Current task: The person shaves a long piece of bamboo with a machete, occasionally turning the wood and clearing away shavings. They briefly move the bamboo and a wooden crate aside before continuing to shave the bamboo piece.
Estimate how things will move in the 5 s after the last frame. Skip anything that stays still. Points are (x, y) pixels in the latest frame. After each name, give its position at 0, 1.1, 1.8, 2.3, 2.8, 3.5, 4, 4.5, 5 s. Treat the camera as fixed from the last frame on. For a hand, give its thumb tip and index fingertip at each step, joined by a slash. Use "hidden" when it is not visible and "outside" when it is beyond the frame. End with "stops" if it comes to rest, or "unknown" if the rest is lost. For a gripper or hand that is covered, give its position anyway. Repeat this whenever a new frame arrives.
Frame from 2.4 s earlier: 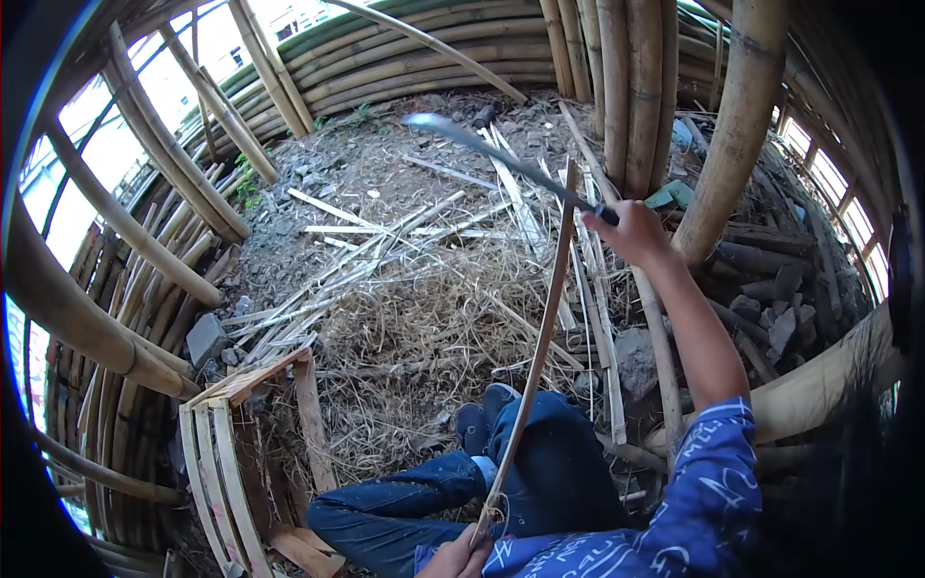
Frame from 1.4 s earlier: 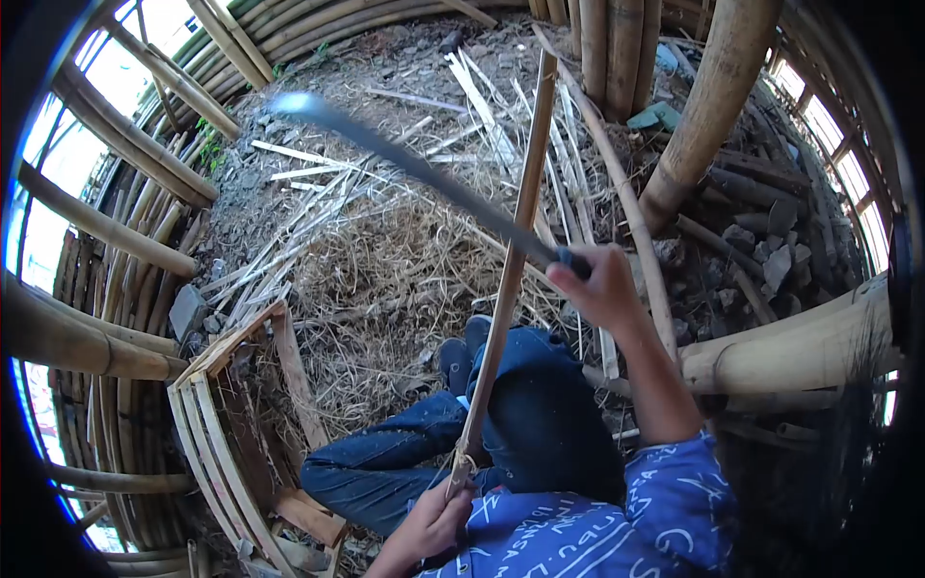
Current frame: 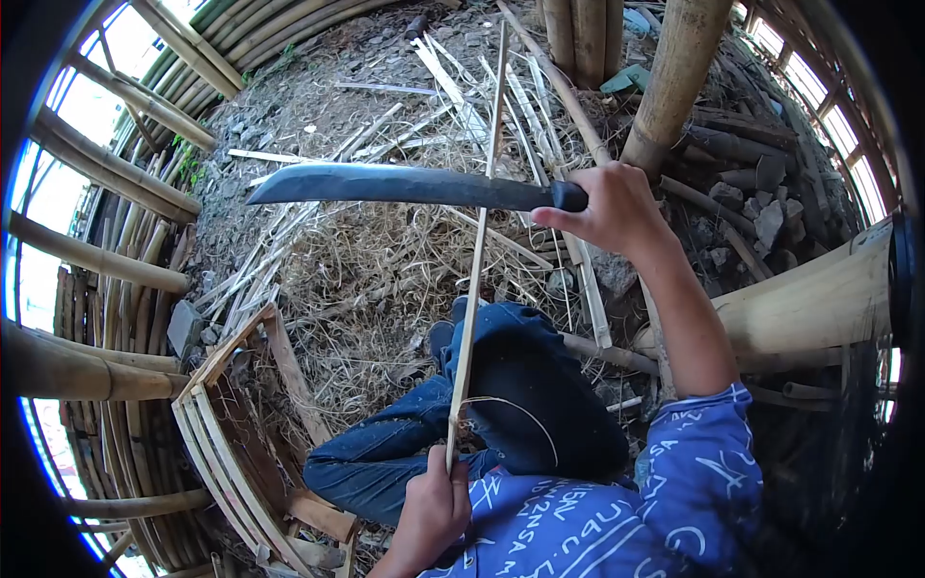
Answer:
machete with black handle: (426, 186) (428, 356) (482, 117) (516, 79) (422, 381) (425, 382) (429, 206) (434, 151) (506, 52)
long split bamboo strip: (477, 267) (536, 256) (538, 269) (531, 268) (523, 277) (517, 276) (513, 276) (508, 280) (517, 252)
left hand: (464, 461)/(455, 461) (489, 455)/(475, 451) (484, 469)/(468, 466) (480, 474)/(465, 469) (479, 467)/(469, 462) (477, 467)/(467, 463) (479, 472)/(467, 466) (476, 471)/(468, 465) (468, 494)/(474, 471)
right hand: (534, 219)/(590, 209) (546, 385)/(603, 346) (578, 181)/(625, 196) (577, 130)/(619, 160) (540, 410)/(593, 366) (531, 390)/(599, 342) (548, 250)/(601, 234) (538, 198)/(594, 194) (550, 89)/(600, 113)

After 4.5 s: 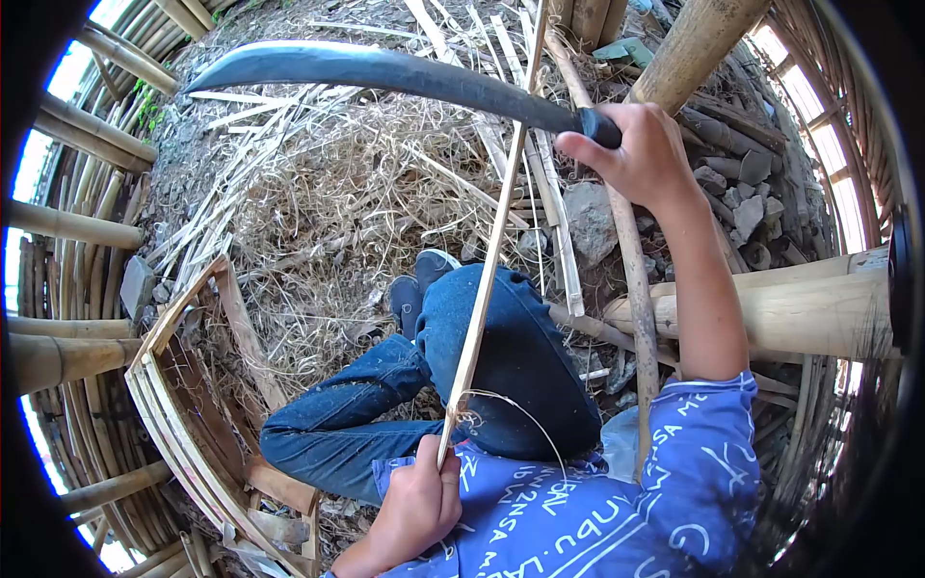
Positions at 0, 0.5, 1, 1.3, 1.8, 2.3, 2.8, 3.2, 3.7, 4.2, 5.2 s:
machete with black handle: (426, 79) outside outside outside (564, 3) (575, 123) (399, 129) (375, 332) (392, 292) (408, 121) outside
long split bamboo strip: (496, 238) (502, 207) (510, 171) (515, 153) (488, 176) (471, 176) (496, 188) (500, 175) (492, 200) (462, 209) (440, 206)
left hand: (455, 456)/(446, 449) (442, 477)/(446, 450) (454, 451)/(445, 442) (453, 455)/(446, 445) (439, 459)/(420, 433) (422, 433)/(461, 434) (475, 450)/(451, 442) (463, 421)/(443, 422) (473, 433)/(444, 431) (464, 436)/(435, 429) (456, 437)/(426, 428)
right hand: (551, 148)/(604, 154) (570, 34)/(615, 72) outside/(587, 20) outside/(579, 12) (588, 12)/(609, 55) (584, 169)/(567, 208) (538, 287)/(549, 277) (515, 380)/(567, 332) (527, 337)/(593, 297) (541, 187)/(586, 184) (520, 16)/(565, 46)

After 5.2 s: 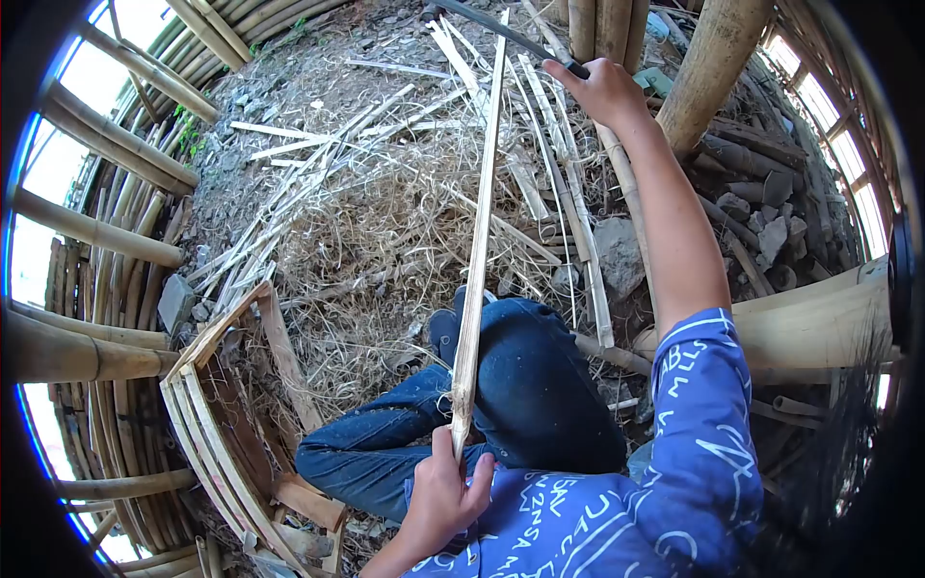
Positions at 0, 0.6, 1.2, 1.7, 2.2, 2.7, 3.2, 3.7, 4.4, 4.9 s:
machete with black handle: (506, 32) (534, 25) (627, 155) (394, 328) (416, 344) (466, 140) (429, 107) (503, 46) (635, 152) (403, 299)
long split bamboo strip: (478, 246) (573, 270) (505, 249) (490, 261) (526, 264) (517, 279) (471, 278) (467, 271) (489, 210) (499, 196)
left hand: (488, 453)/(461, 444) (507, 482)/(489, 453) (492, 491)/(486, 442) (499, 469)/(472, 463) (495, 465)/(471, 463) (494, 470)/(466, 475) (468, 464)/(446, 472) (467, 466)/(444, 473) (471, 446)/(452, 450) (480, 442)/(463, 443)
right hand: (543, 66)/(587, 90) (548, 43)/(579, 63) (634, 229)/(602, 266) (552, 389)/(577, 358) (538, 384)/(586, 348) (569, 229)/(609, 234) (517, 159)/(569, 173) (528, 71)/(569, 94) (633, 231)/(601, 267) (542, 364)/(576, 336)

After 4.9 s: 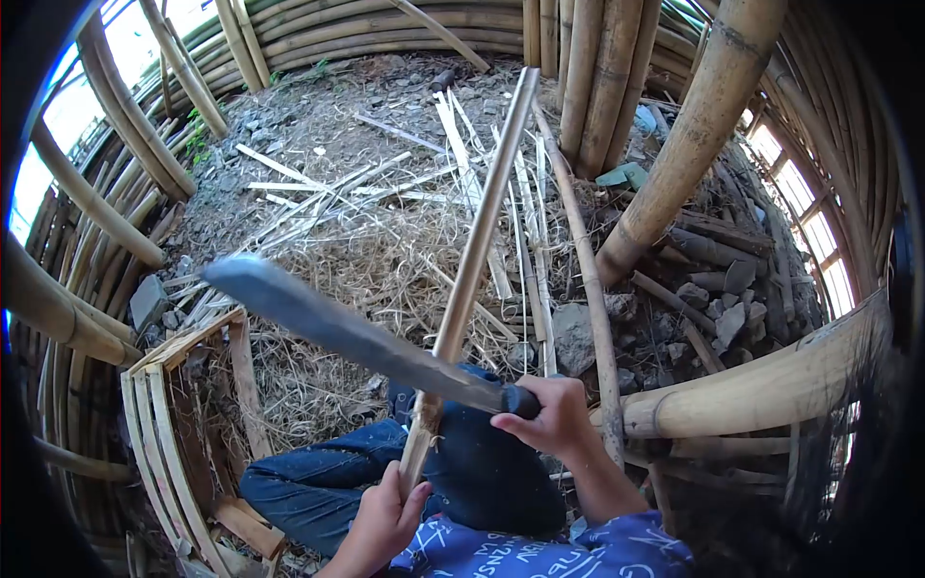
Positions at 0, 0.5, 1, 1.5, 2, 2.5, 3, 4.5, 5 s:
machete with black handle: (376, 347) (384, 341) (444, 195) (512, 117) (508, 96) (567, 211) (536, 346) (521, 124) (370, 375)
long split bamboo strip: (468, 275) (472, 290) (470, 291) (472, 291) (468, 295) (471, 285) (473, 286) (463, 306) (475, 298)
left hand: (426, 480)/(411, 480) (432, 482)/(412, 484) (433, 486)/(409, 489) (431, 489)/(406, 491) (430, 494)/(407, 495) (406, 491)/(413, 493) (429, 479)/(419, 476) (418, 495)/(418, 494) (421, 483)/(419, 492)
right hand: (487, 415)/(520, 398) (481, 391)/(534, 371) (522, 270)/(554, 276) (548, 172)/(575, 200) (544, 145)/(576, 174) (569, 238)/(566, 266) (540, 371)/(536, 380) (556, 189)/(580, 215) (478, 415)/(511, 386)

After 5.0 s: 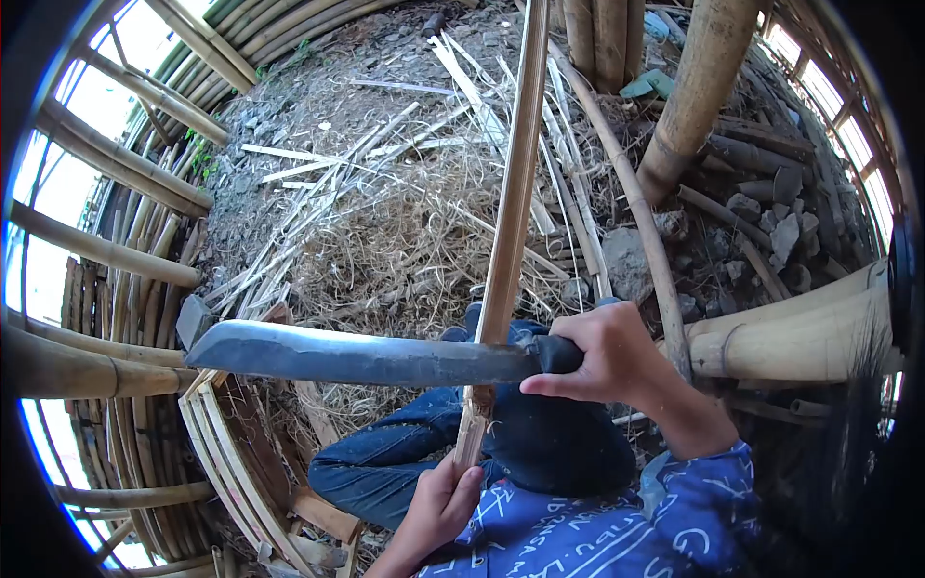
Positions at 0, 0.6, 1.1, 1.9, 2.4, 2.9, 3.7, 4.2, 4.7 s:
machete with black handle: (397, 360) (434, 236) (481, 68) (431, 367) (438, 265) (532, 66) (426, 365) (441, 363) (440, 339)
long split bamboo strip: (507, 246) (524, 276) (522, 263) (520, 267) (507, 261) (511, 262) (509, 264) (500, 274) (499, 278)
left hand: (474, 464)/(474, 473) (490, 464)/(486, 483) (487, 470)/(481, 489) (484, 464)/(483, 476) (480, 467)/(477, 480) (478, 474)/(474, 493) (477, 469)/(474, 482) stops
right hand: (525, 389)/(562, 344) (553, 301)/(601, 283) (564, 128)/(611, 151) (551, 398)/(600, 362) (562, 302)/(614, 274) (588, 114)/(624, 143) (554, 397)/(601, 361) (551, 381)/(613, 333) (551, 356)/(613, 310)

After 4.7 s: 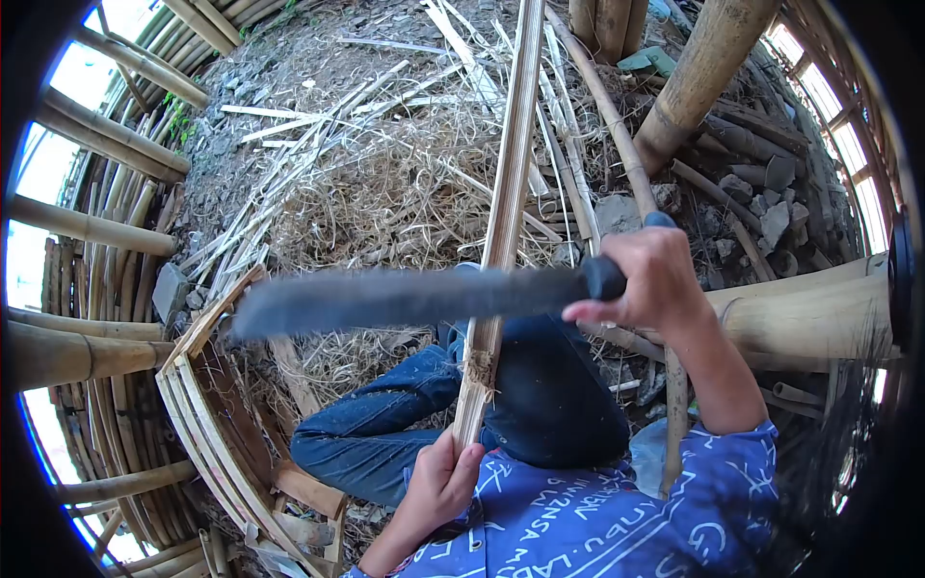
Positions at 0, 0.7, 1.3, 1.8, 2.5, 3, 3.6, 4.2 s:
machete with black handle: (441, 295) (475, 51) outside (564, 82) (515, 59) (525, 17) (391, 102) (291, 199)
long split bamboo strip: (503, 231) (471, 228) (472, 205) (331, 220) (256, 378) (285, 398) (298, 369) (325, 243)
left hand: (477, 440)/(472, 451) (461, 435)/(458, 449) (460, 435)/(462, 446) (392, 409)/(380, 412) (311, 507)/(277, 502) (325, 511)/(299, 502) (317, 459)/(290, 453) (331, 369)/(309, 369)
right hand: (564, 314)/(626, 269) (566, 110)/(610, 134) (543, 18)/(587, 50) (570, 106)/(585, 148) (523, 180)/(532, 202) (547, 225)/(560, 242) (462, 233)/(491, 228) (394, 258)/(433, 237)

